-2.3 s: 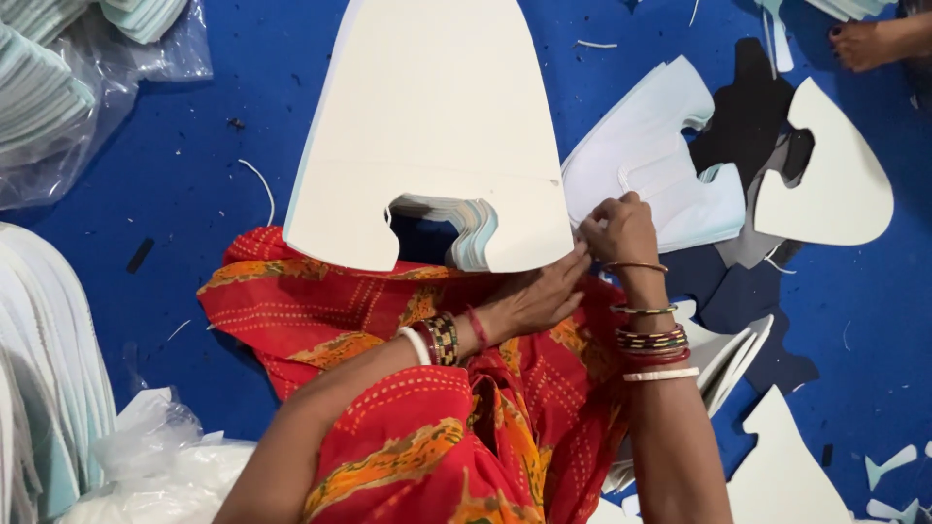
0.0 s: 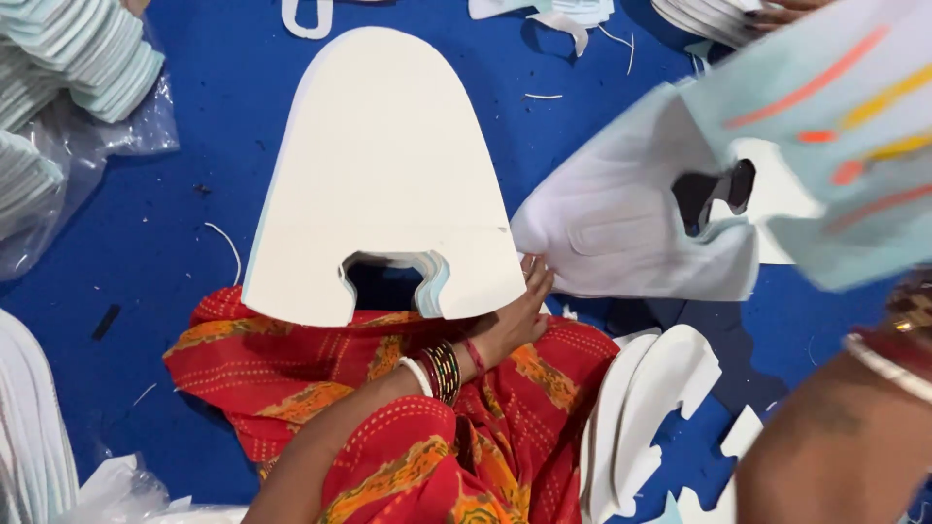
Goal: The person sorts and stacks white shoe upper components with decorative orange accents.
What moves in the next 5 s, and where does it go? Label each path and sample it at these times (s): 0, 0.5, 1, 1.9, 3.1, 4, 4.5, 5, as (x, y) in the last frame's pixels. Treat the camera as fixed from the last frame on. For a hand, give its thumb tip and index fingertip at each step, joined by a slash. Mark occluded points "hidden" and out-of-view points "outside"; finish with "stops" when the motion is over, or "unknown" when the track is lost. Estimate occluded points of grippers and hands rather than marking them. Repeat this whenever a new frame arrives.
white and mint shoe upper with orange accents: hidden hidden (727, 212) (447, 173) (418, 174) stops
left hand: (542, 319)/(548, 272) (593, 354)/(617, 290) (520, 247)/(537, 185) (323, 241)/(284, 145) (351, 229)/(305, 161) (354, 227)/(310, 166) (349, 224)/(302, 165) (346, 227)/(297, 165)

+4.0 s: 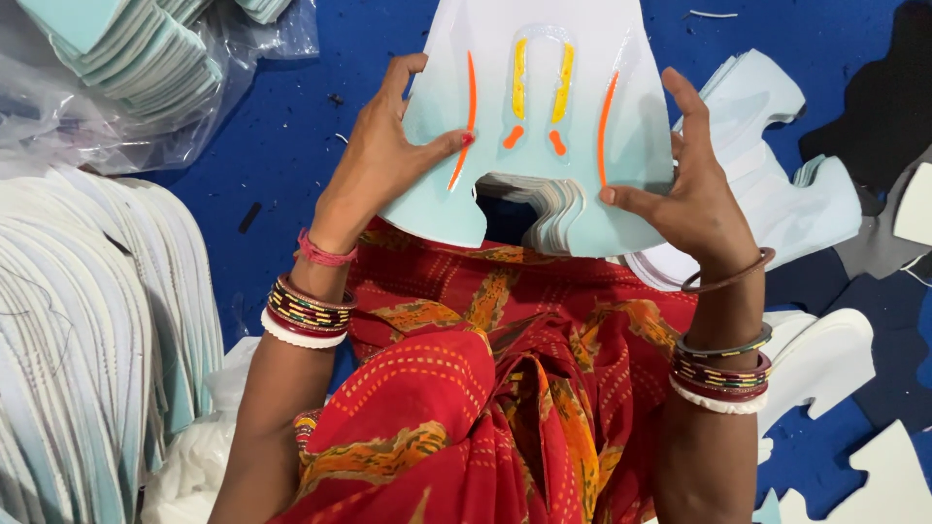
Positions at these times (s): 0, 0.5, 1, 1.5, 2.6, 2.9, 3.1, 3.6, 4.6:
left hand: (471, 138)/(434, 67) (465, 135)/(427, 67) (462, 138)/(421, 66) (467, 151)/(412, 40) (449, 200)/(427, 168) (406, 144)/(394, 125) (513, 129)/(502, 57) (535, 158)/(448, 47) (554, 170)/(452, 41)
right hand: (601, 198)/(670, 73) (650, 191)/(670, 198) (556, 123)/(588, 58) (566, 175)/(614, 83) (532, 125)/(561, 57) (531, 123)/(561, 55) (536, 121)/(565, 53) (482, 100)/(468, 34) outside

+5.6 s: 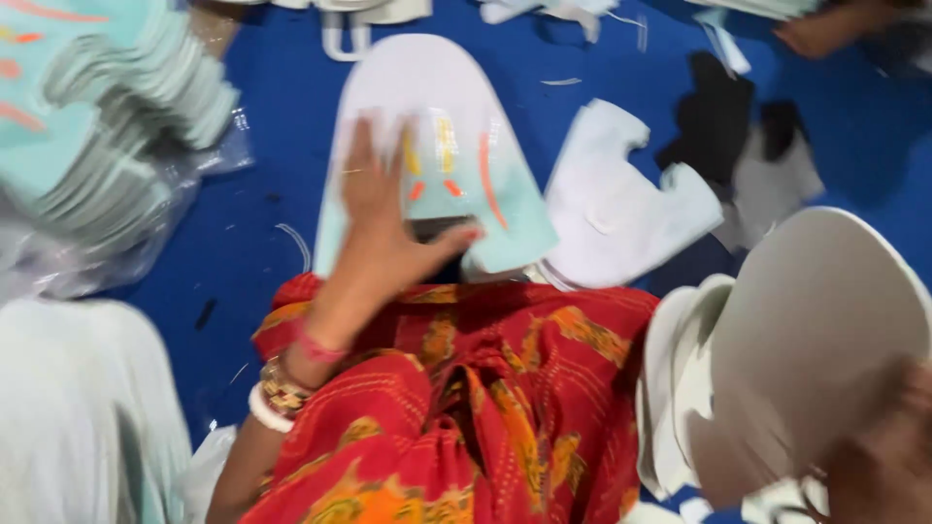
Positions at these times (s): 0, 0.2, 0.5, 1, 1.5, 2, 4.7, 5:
plain cream shoe lining piece: (808, 349) (603, 252) (382, 146) (380, 150) (346, 145) stops
white and mint shoe upper with orange accents: (619, 204) (619, 204) (619, 204) (619, 204) (619, 204) (602, 184) (488, 165) (540, 184)
left hand: (477, 239)/(398, 123) (475, 272)/(440, 141) (347, 175)/(330, 154) (340, 195)/(296, 170) (499, 310)/(502, 294) (538, 319)/(530, 313) (427, 284)/(412, 238) (353, 386)/(378, 309)

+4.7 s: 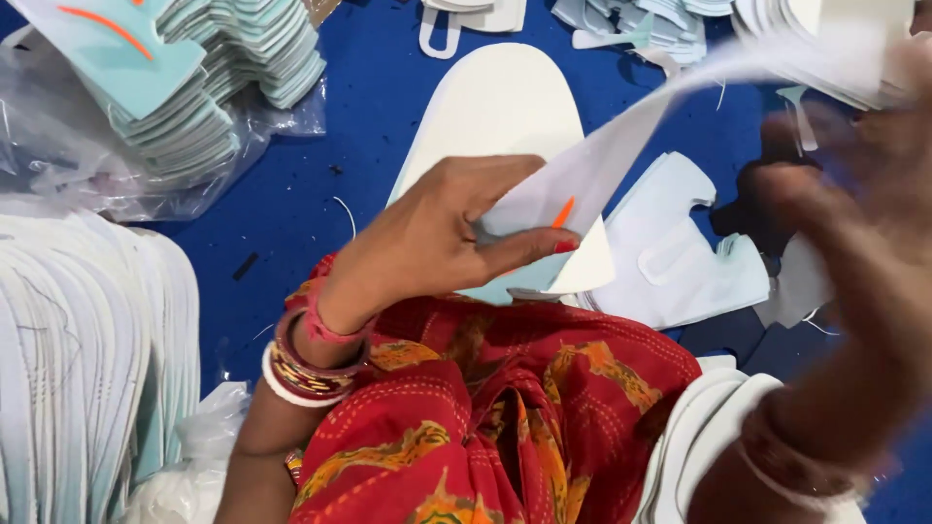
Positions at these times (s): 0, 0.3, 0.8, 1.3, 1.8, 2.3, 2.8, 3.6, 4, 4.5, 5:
white and mint shoe upper with orange accents: (612, 167) (630, 192) (531, 130) (507, 135) (506, 144) (508, 147) (505, 148) (514, 149) (514, 151) (511, 156) (502, 153)
left hand: (566, 254)/(554, 212) (541, 311)/(567, 252) (459, 171)/(448, 123) (437, 172)/(434, 146) (440, 179)/(430, 164) (442, 179)/(433, 160) (439, 179)/(428, 159) (441, 221)/(442, 153) (436, 216)/(439, 189) (431, 219)/(415, 196) (501, 190)/(475, 115)
right hand: (720, 191)/(762, 105) (622, 223)/(609, 177) (640, 201)/(651, 173) (581, 192)/(591, 168) (578, 194)/(586, 171) (577, 196)/(590, 173) (571, 195)/(598, 170) (545, 199)/(551, 157) (545, 199)/(551, 157) (542, 203)/(549, 160) (545, 190)/(573, 147)

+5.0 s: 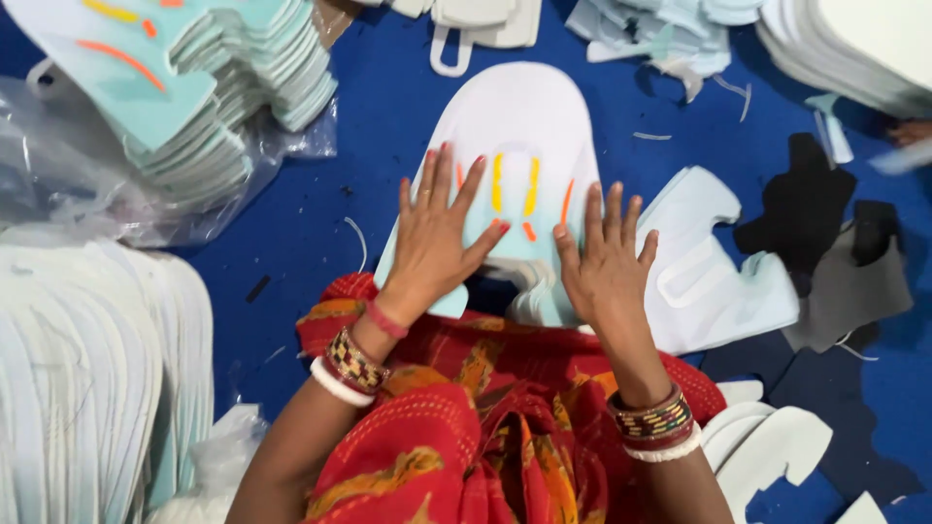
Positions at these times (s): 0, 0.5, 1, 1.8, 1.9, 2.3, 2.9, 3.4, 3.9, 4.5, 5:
plain cream shoe lining piece: (772, 451) (772, 451) (772, 451) (770, 502) (767, 501) (923, 478) (524, 183) (495, 202) (479, 197) stops
white and mint shoe upper with orange accents: (702, 269) (702, 269) (702, 269) (702, 269) (702, 269) (702, 269) (702, 269) (702, 269) (702, 269) (676, 263) (681, 263)
left hand: (512, 236)/(484, 161) (527, 258)/(459, 164) (535, 268)/(462, 170) (522, 261)/(505, 188) (526, 268)/(520, 198) (672, 455)/(720, 349) (461, 183)/(434, 133) (423, 196)/(419, 161) (583, 390)/(595, 374) (565, 370)/(569, 344) (577, 368)/(584, 329)
right hand: (559, 233)/(588, 188) (547, 126)/(559, 75) (548, 71)/(560, 56) (708, 493)/(735, 465) (729, 496)/(743, 475) outside (610, 234)/(628, 208) (635, 250)/(644, 252) (602, 326)/(614, 325) (588, 320)/(606, 321) (600, 321)/(609, 315)

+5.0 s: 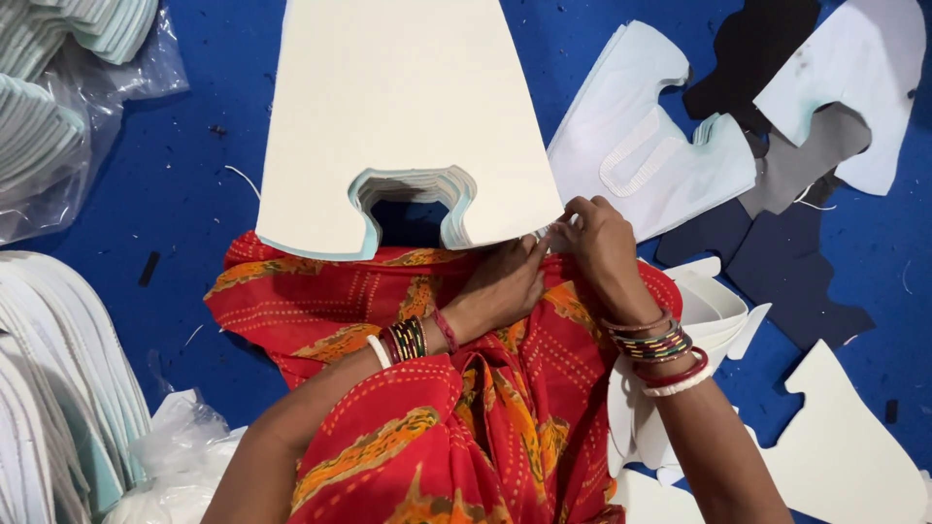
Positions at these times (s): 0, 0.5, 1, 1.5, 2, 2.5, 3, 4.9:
left hand: (542, 277)/(544, 235) (543, 277)/(544, 234) (543, 276)/(540, 237) (545, 277)/(547, 238) (571, 240)/(571, 239) (556, 222)/(557, 229) (546, 227)/(543, 230) (636, 270)/(631, 222)
right hand: (560, 224)/(569, 216) (584, 209)/(586, 214) (557, 233)/(566, 236) (589, 208)/(593, 216) (586, 203)/(584, 217) (574, 216)/(579, 220) (570, 225)/(579, 214) unknown

